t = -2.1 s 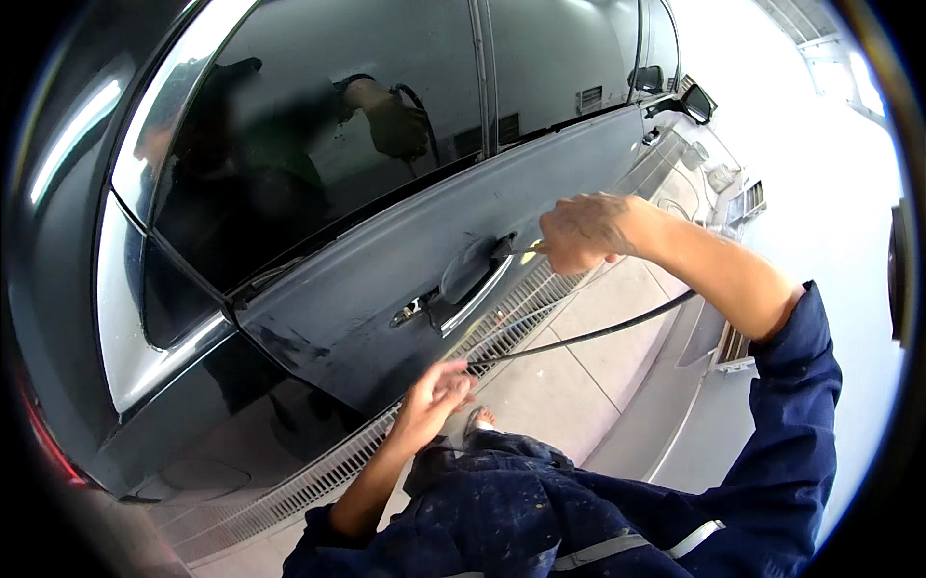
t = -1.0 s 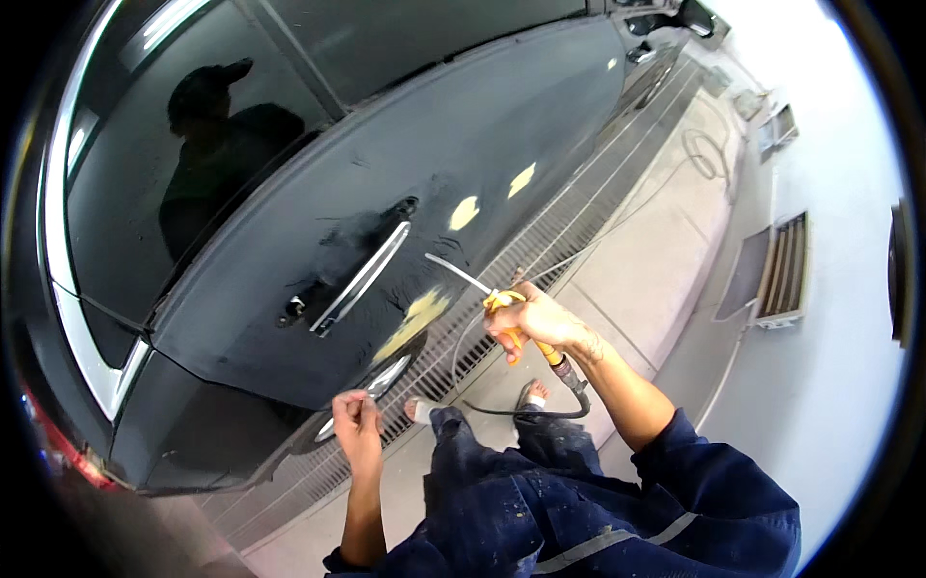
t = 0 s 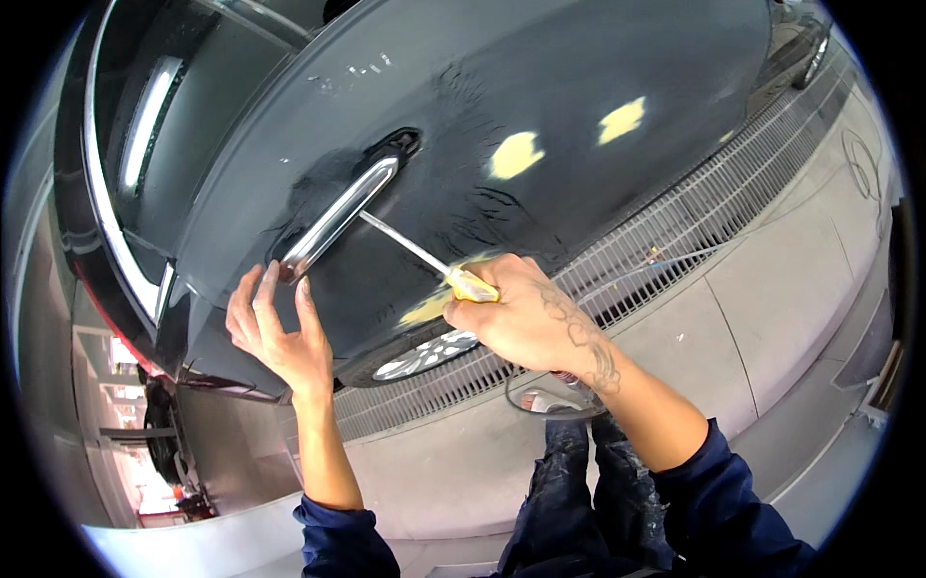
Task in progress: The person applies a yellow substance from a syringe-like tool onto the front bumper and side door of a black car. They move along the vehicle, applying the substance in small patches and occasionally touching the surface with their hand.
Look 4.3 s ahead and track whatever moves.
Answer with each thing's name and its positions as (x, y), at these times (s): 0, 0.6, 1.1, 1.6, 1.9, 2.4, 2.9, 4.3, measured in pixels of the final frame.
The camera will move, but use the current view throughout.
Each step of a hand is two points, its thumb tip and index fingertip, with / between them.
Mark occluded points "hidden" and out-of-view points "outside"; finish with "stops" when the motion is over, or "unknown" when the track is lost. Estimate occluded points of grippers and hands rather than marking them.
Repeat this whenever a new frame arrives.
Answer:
yellow air blow gun with metal nozzle and hose: (466, 283) (390, 290) (448, 322) (515, 278) (516, 254) (505, 264) (488, 292) (454, 345)
left hand: (298, 284)/(272, 267) (305, 284)/(283, 272) (303, 277)/(286, 264) (313, 283)/(276, 258) (312, 278)/(284, 255) (304, 280)/(279, 255) (310, 289)/(275, 255) (310, 247)/(291, 224)
right hand: (455, 308)/(476, 320) (387, 307)/(412, 313) (439, 338)/(455, 342) (490, 296)/(508, 303) (510, 278)/(518, 287) (496, 279)/(502, 292) (481, 306)/(486, 311) (434, 344)/(444, 342)

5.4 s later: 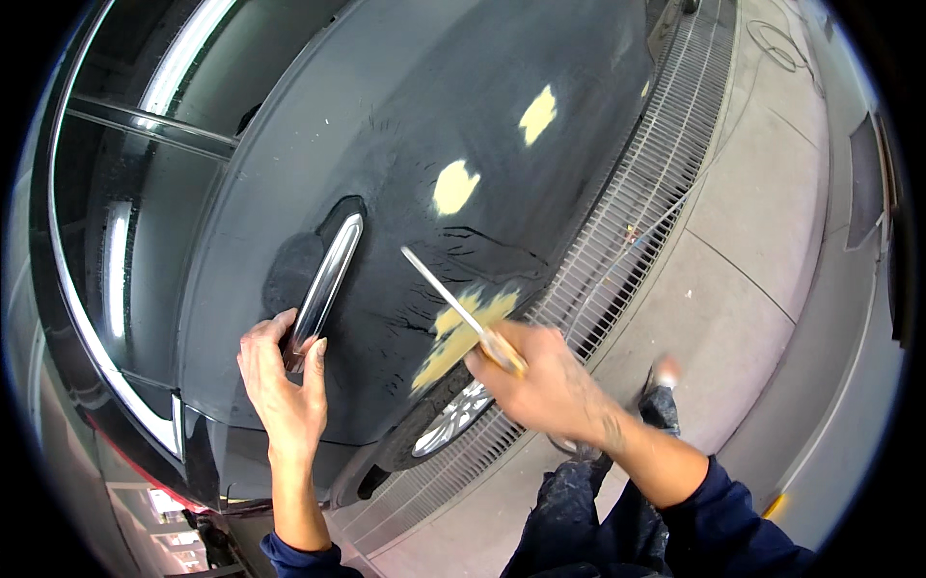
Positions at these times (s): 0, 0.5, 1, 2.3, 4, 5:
yellow air blow gun with metal nozzle and hose: (499, 350) (448, 269) (371, 388) (460, 411) (537, 221) (395, 316)
left hand: (320, 347)/(291, 317) (333, 418)/(285, 385) (515, 551)/(518, 551) (424, 348)/(460, 361) (264, 323)/(221, 291) (297, 380)/(251, 350)
right hand: (473, 356)/(490, 363) (435, 293)/(458, 299) (370, 412)/(399, 401) (457, 426)/(456, 429) (534, 229)/(564, 248) (386, 330)/(443, 318)

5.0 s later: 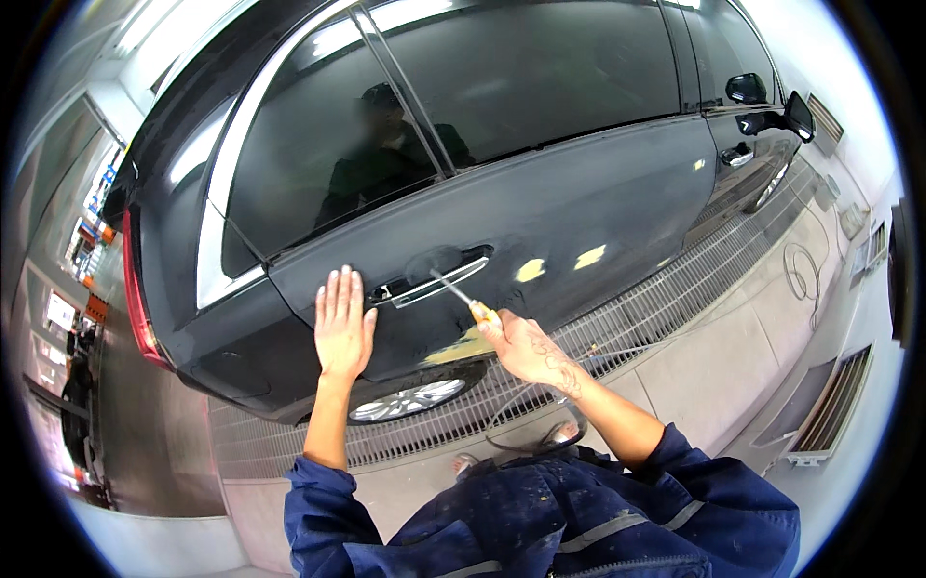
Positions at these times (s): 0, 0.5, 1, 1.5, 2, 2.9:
yellow air blow gun with metal nozzle and hose: (483, 315) (525, 326) (526, 349) (453, 382) (511, 382) (386, 348)
left hand: (370, 312)/(353, 275) (414, 311)/(407, 279) (397, 359)/(383, 332) (425, 455)/(428, 470) (379, 362)/(397, 362) (365, 356)/(377, 352)
right hand: (483, 319)/(499, 329) (524, 333)/(532, 340) (514, 358)/(527, 365) (449, 392)/(462, 392) (508, 385)/(520, 387) (380, 356)/(405, 356)

